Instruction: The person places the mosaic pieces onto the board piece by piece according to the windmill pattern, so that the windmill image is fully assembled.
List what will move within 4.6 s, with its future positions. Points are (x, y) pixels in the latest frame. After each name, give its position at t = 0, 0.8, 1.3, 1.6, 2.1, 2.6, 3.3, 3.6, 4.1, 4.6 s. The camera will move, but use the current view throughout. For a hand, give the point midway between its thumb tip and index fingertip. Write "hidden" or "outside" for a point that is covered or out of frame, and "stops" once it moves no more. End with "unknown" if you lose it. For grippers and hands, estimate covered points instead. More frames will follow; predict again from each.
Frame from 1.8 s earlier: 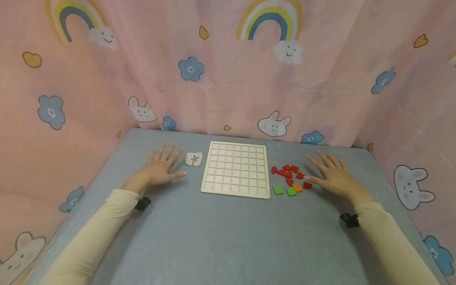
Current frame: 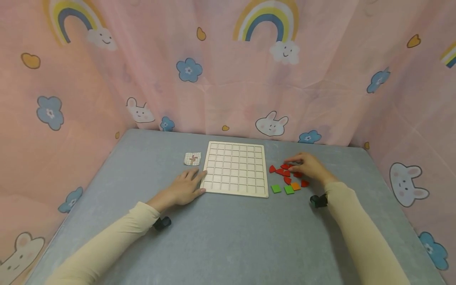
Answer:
red quarter-circle mosaic piece: (284, 166) (285, 167) (285, 167) (284, 166) (284, 163) (271, 157) (247, 153) (241, 152) stops
right hand: (292, 166) (292, 166) (291, 167) (291, 166) (291, 164) (278, 160) (254, 156) (247, 155) (244, 155) (243, 157)

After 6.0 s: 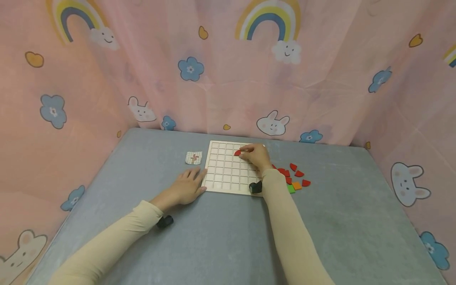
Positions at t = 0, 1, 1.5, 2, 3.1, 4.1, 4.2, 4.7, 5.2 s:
right hand: (246, 152) (245, 152) (246, 151) (246, 151) (269, 147) (281, 165) (280, 166) stops

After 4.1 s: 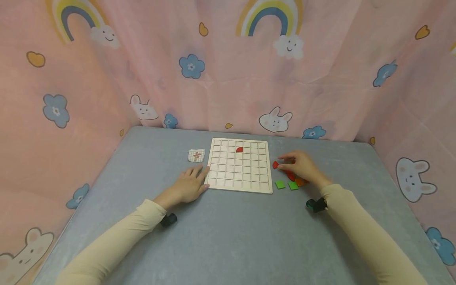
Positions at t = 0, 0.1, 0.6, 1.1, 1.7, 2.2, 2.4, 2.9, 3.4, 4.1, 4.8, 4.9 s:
red quarter-circle mosaic piece: (276, 165) (276, 165) (276, 164) (276, 163) (261, 158) (247, 154) (243, 154) stops
right hand: (284, 162) (282, 163) (281, 164) (280, 164) (266, 158) (251, 154) (247, 154) stops

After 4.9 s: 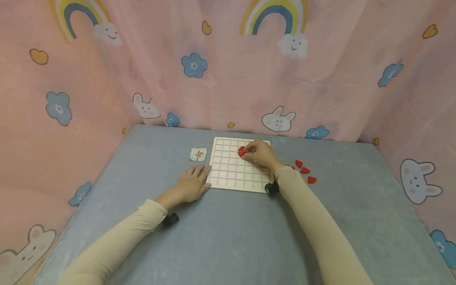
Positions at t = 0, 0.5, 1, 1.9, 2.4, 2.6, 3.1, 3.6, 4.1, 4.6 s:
red quarter-circle mosaic piece: hidden hidden hidden (285, 168) (285, 168) (285, 168) (285, 167) (285, 167) (277, 162) (262, 157)
right hand: (250, 155) (250, 155) (250, 154) (272, 147) (295, 158) (293, 164) (292, 168) (292, 168) (283, 163) (268, 157)

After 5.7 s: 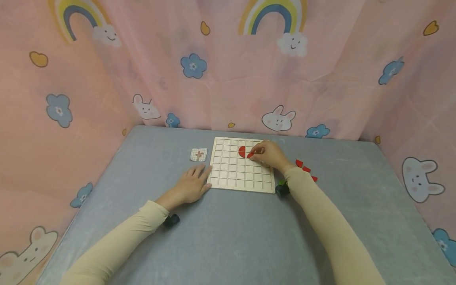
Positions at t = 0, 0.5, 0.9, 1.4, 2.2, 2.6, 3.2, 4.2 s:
right hand: (256, 155) (256, 154) (256, 154) (256, 155) (259, 152) (266, 145) (297, 149) (312, 167)

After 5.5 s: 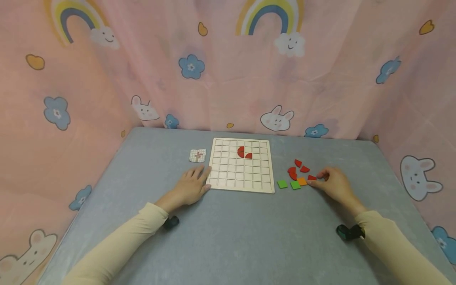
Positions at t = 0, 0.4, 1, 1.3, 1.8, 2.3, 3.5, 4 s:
red quarter-circle mosaic piece: (312, 178) (312, 178) (312, 177) (311, 177) (311, 176) (311, 176) (310, 172) (297, 165)
right hand: (318, 181) (318, 180) (318, 177) (319, 177) (317, 180) (317, 179) (316, 173) (301, 165)

